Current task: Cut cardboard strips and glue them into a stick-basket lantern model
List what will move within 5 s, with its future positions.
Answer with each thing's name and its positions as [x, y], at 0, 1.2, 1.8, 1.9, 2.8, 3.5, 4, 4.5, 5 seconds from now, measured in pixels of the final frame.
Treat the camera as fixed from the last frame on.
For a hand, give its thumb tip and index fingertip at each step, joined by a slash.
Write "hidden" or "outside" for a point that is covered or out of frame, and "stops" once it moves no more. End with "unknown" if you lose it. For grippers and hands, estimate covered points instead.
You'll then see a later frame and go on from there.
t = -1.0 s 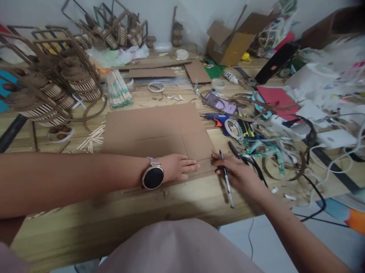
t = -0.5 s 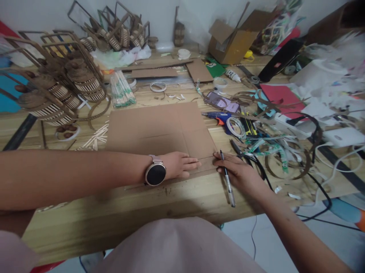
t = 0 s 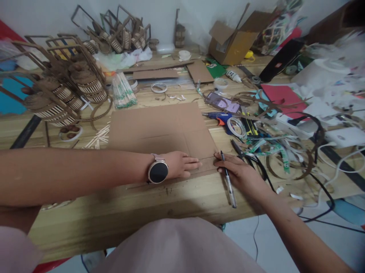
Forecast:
black and clear pen: [229, 179] [238, 180] [227, 182] [225, 182] [253, 180] [262, 169] [261, 174] [257, 187] [241, 184]
narrow cardboard template strip: [193, 168] [184, 173] [182, 173] stops
left hand: [181, 172]/[180, 178] [166, 166]/[182, 176] [167, 166]/[186, 176] [166, 167]/[184, 175] [165, 170]/[180, 173] [165, 170]/[180, 173] [165, 169]/[182, 172] [168, 165]/[180, 173] [156, 168]/[172, 179]
right hand: [222, 167]/[213, 166] [206, 173]/[210, 178] [198, 176]/[200, 180] [197, 176]/[199, 180] [220, 171]/[221, 175] [232, 166]/[235, 169] [230, 168]/[232, 172] [231, 165]/[227, 164] [220, 168]/[216, 165]

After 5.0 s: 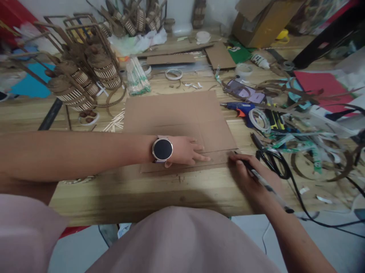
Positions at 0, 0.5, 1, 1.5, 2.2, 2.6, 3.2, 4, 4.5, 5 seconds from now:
black and clear pen: [261, 180] [266, 180] [186, 184] [168, 184] [243, 180] [178, 180] [169, 180] [220, 165] [228, 158] [208, 164]
narrow cardboard template strip: [194, 163] [194, 161] [198, 161] [196, 162] [194, 161] [195, 161] [195, 159] [195, 157] [196, 151] [178, 159]
large brown cardboard sheet: [176, 127] [176, 127] [176, 127] [176, 127] [176, 127] [176, 127] [176, 127] [176, 127] [179, 131] [191, 128]
left hand: [169, 156]/[184, 168] [151, 156]/[168, 168] [154, 154]/[170, 167] [160, 154]/[170, 165] [153, 154]/[167, 168] [153, 153]/[166, 168] unknown
right hand: [237, 162]/[233, 159] [238, 162]/[234, 157] [159, 178]/[156, 177] [148, 178]/[147, 177] [214, 170]/[217, 173] [155, 175]/[155, 177] [150, 174]/[151, 178] [207, 161]/[204, 156] [216, 157]/[213, 151] [198, 160]/[194, 158]

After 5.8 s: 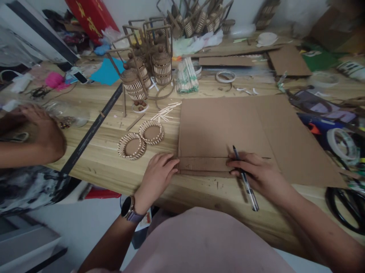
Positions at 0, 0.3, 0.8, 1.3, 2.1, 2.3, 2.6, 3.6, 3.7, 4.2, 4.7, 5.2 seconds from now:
black and clear pen: [245, 178] [245, 179] [245, 180] [245, 180] [245, 180] [245, 180] [245, 181] [269, 189] [246, 188] [208, 184] [206, 184] [209, 185]
left hand: [175, 168]/[178, 161] [174, 168]/[178, 161] [174, 167]/[179, 160] [174, 167]/[179, 160] [178, 164]/[183, 166] [182, 161]/[194, 165] [181, 161]/[194, 165] [184, 162]/[195, 166] [185, 163]/[195, 165] [183, 163]/[192, 167] [186, 164]/[191, 167] [186, 165]/[192, 166]
right hand: [234, 170]/[227, 166] [234, 171]/[226, 166] [234, 171]/[227, 169] [234, 171]/[226, 169] [234, 171]/[225, 169] [234, 171]/[225, 168] [235, 172]/[225, 169] [230, 169]/[219, 162] [215, 172]/[209, 170] [185, 175]/[185, 175] [184, 174]/[185, 176] [187, 174]/[188, 176]

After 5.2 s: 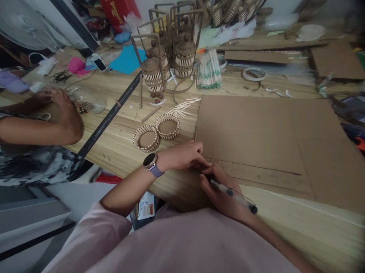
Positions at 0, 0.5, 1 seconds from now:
black and clear pen: [227, 190] [248, 198] [249, 192]
right hand: [204, 175]/[203, 177] [218, 179]/[218, 183] [219, 176]/[219, 182]

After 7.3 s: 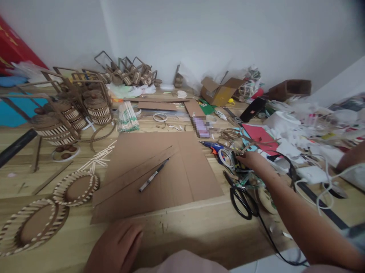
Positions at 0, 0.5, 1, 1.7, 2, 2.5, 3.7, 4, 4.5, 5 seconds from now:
large brown cardboard sheet: [158, 168] [158, 168] [158, 168] [158, 168] [158, 168] [158, 168] [164, 164] [167, 161] stops
yellow and black utility knife: [242, 158] [242, 156] [269, 183] [202, 203] [200, 204] [193, 200] [199, 198] [199, 188] [179, 191] [175, 192]
left hand: [141, 237]/[144, 229] [137, 245]/[140, 238] [141, 240]/[145, 239] [144, 211]/[147, 192] [150, 205]/[153, 186] [152, 202]/[153, 183] [154, 196]/[148, 172] [162, 182]/[161, 166] [164, 180]/[164, 169] [163, 180]/[164, 168]
right hand: [236, 158]/[240, 158] [236, 153]/[239, 153] [258, 171]/[259, 180] [197, 206]/[190, 196] [197, 207]/[186, 196] [200, 218]/[182, 186] [197, 199]/[192, 196] [189, 191]/[188, 189] [175, 195]/[176, 194] [172, 195]/[172, 194]

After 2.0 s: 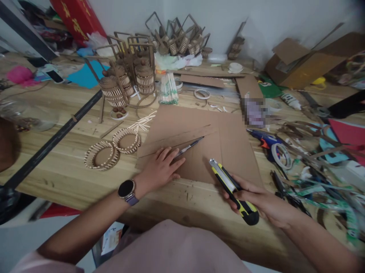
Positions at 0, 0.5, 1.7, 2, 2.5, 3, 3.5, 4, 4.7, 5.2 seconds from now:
yellow and black utility knife: [234, 192] [227, 186] [234, 186] [238, 176] [208, 173] [204, 172] [205, 172] [203, 173] [196, 169] [198, 171]
left hand: [178, 174]/[183, 159] [180, 173]/[183, 157] [183, 168]/[180, 146] [193, 158]/[195, 143] [194, 158]/[196, 147] [194, 158]/[196, 147] [193, 156]/[196, 146] [193, 158]/[196, 146] stops
right hand: [231, 194]/[217, 179] [233, 204]/[214, 168] [233, 185]/[224, 182] [226, 175]/[222, 173] [204, 174]/[204, 174] [202, 173]/[200, 173] [200, 174]/[201, 171] [200, 174]/[199, 171] [208, 171]/[199, 173] [206, 172]/[200, 174]

